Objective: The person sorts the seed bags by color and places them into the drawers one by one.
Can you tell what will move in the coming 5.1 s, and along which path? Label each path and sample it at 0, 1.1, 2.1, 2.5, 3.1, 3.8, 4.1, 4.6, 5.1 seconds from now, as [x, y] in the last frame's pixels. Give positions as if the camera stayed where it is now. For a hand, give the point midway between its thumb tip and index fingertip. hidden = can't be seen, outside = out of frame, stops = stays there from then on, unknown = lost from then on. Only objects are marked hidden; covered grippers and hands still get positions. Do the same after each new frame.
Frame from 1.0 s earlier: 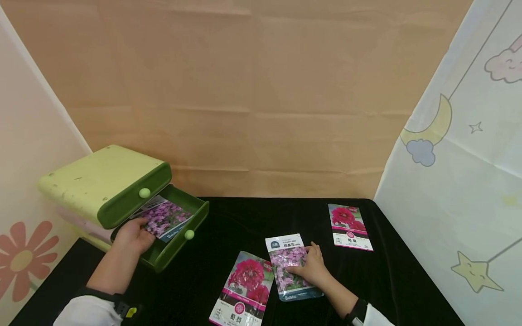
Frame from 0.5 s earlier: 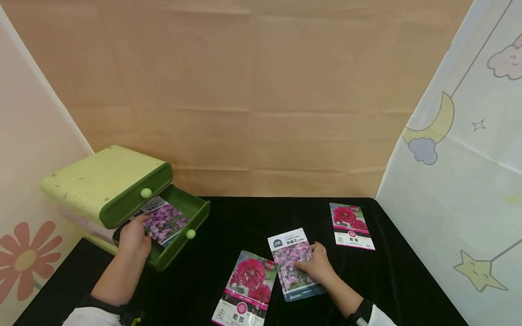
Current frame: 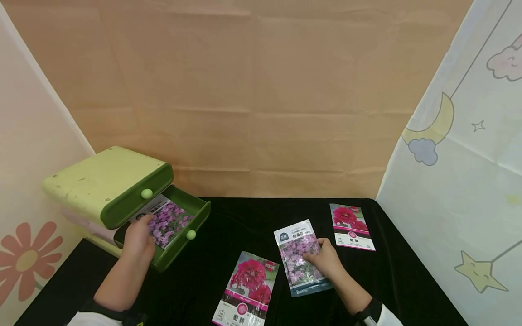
purple flower seed bag: [302, 258] [259, 248] [256, 255] [253, 256] [203, 233] [183, 219] [179, 214] [171, 212] hidden
right hand: [315, 252] [269, 241] [264, 246] [262, 246] [256, 242] [216, 242] [205, 241] [195, 239] [191, 238]

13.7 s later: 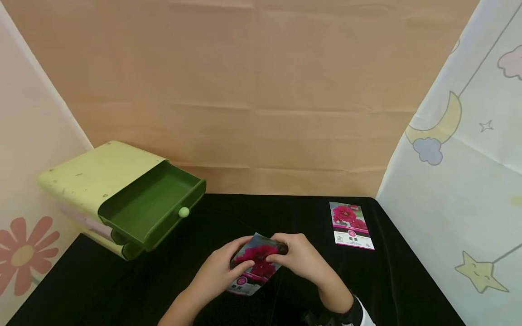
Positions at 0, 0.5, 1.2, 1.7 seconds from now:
pink flower seed bag: [256, 265] [260, 266] [240, 251] [198, 227]
left hand: [257, 251] [262, 266] [233, 243] [186, 223]
right hand: [268, 259] [273, 256] [289, 223] [331, 213]

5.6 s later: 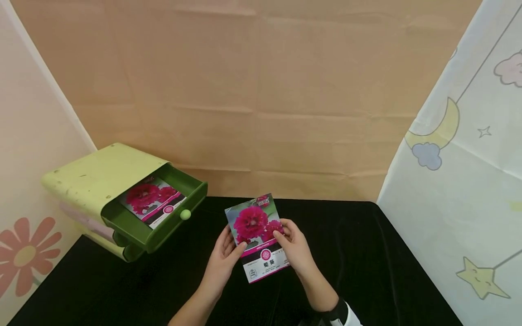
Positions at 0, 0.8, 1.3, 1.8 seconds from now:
pink flower seed bag: [259, 237] [246, 248] [216, 230] hidden
left hand: [240, 234] [241, 244] [205, 225] unknown
right hand: [278, 228] [264, 234] [256, 226] unknown

